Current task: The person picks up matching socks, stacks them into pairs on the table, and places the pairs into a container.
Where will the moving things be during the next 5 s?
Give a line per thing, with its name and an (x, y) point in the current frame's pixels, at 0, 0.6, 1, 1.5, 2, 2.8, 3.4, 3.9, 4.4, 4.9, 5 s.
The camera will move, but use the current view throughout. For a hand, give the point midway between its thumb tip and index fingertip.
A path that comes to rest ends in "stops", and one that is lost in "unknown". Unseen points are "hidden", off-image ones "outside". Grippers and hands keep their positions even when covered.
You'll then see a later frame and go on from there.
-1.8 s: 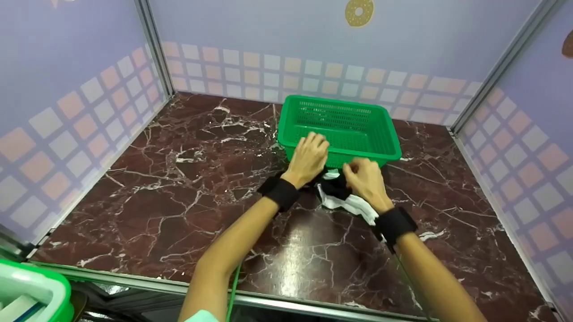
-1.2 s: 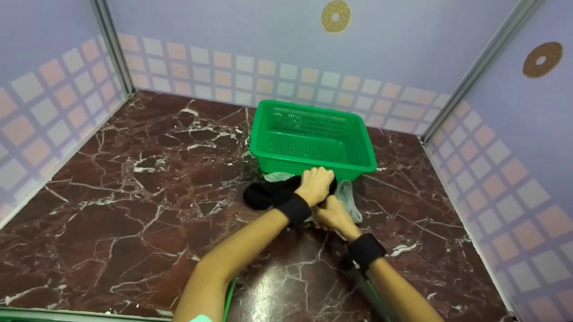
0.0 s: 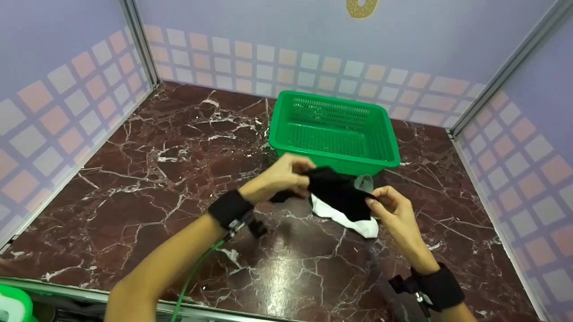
black sock: (339, 192) (331, 242) (329, 251) (325, 250) (323, 248) stops
black sock: (283, 195) (283, 195) (283, 195) (283, 195) (283, 195) (284, 183) (280, 180) (300, 177) (325, 214) (326, 242) (324, 244)
left hand: (311, 176) (294, 232) (287, 240) (291, 242) (291, 245) (268, 180) (268, 171) (277, 164) (287, 196) (284, 227) (285, 229)
right hand: (364, 197) (343, 224) (348, 235) (348, 253) (346, 256) (296, 180) (300, 175) (326, 165) (356, 205) (352, 235) (352, 238)

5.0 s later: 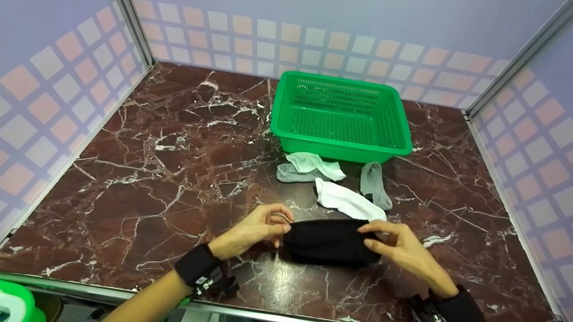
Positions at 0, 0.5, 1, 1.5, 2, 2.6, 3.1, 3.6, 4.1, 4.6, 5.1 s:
black sock: (329, 239) (332, 244) (332, 245) (332, 245) (333, 246) (334, 247) (336, 244) (350, 216) (358, 172) (355, 117) (352, 90)
left hand: (288, 223) (291, 228) (288, 229) (294, 224) (306, 233) (301, 244) (302, 237) (309, 199) (311, 151) (309, 99) (310, 73)
right hand: (359, 232) (356, 240) (357, 240) (364, 233) (353, 237) (355, 245) (361, 237) (376, 208) (389, 165) (384, 113) (374, 90)

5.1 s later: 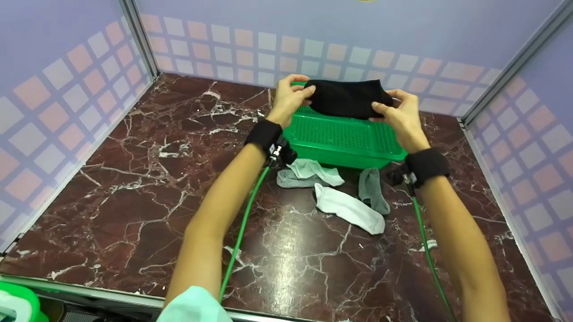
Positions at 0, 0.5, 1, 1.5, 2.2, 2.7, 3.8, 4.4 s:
black sock: (346, 98) (339, 119) (333, 134) (331, 136) (334, 141) stops
gray sock: (372, 190) (372, 190) (372, 190) (372, 190) (372, 190) (372, 190) (375, 190) (362, 195)
left hand: (308, 83) (302, 107) (302, 119) (300, 118) (341, 121) (359, 170) (363, 176) (347, 188)
right hand: (370, 98) (359, 115) (351, 131) (350, 130) (343, 119) (364, 171) (376, 193) (369, 187)

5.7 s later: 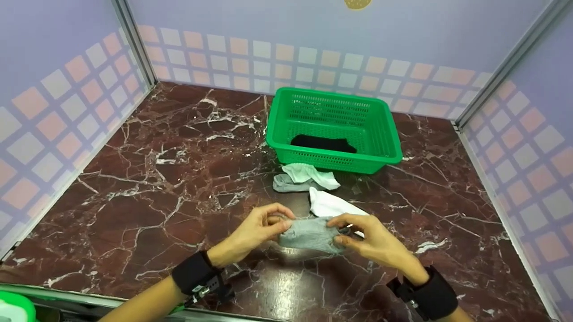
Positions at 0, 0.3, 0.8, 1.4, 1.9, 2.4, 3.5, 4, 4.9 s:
gray sock: (312, 234) (309, 240) (307, 244) (310, 252) stops
gray sock: (291, 184) (291, 184) (291, 184) (291, 184) (291, 184) (298, 188) (318, 191) (313, 207) (313, 216)
left hand: (289, 219) (284, 228) (282, 231) (278, 201) (273, 172) (283, 174) (302, 170) (294, 182) (292, 196)
right hand: (327, 231) (323, 236) (321, 242) (319, 236) (313, 221) (311, 211) (325, 191) (329, 208) (327, 220)

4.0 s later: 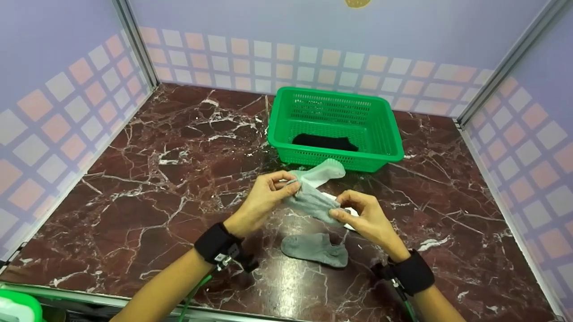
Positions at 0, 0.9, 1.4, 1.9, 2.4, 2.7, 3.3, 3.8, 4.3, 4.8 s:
gray sock: (314, 202) (314, 212) (310, 212) (310, 212) (307, 216) (307, 218) (307, 224) (313, 226) (315, 231) (314, 239)
left hand: (296, 180) (294, 194) (288, 194) (283, 197) (283, 194) (281, 192) (277, 193) (279, 201) (279, 209) (282, 226)
right hand: (331, 206) (329, 219) (323, 222) (325, 219) (325, 218) (329, 220) (322, 228) (328, 229) (331, 233) (332, 236)

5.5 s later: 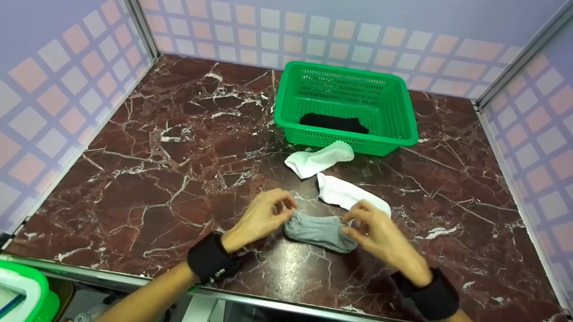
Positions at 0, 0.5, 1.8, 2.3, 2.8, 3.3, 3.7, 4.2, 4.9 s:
gray sock: (320, 231) (316, 232) (324, 239) (331, 216) (346, 135) (345, 95) (337, 110) (335, 123) (335, 122)
left hand: (291, 208) (298, 215) (303, 237) (311, 196) (316, 119) (316, 84) (312, 94) (316, 99) (319, 115)
right hand: (338, 227) (326, 232) (337, 241) (350, 215) (369, 131) (363, 89) (349, 100) (347, 109) (343, 128)

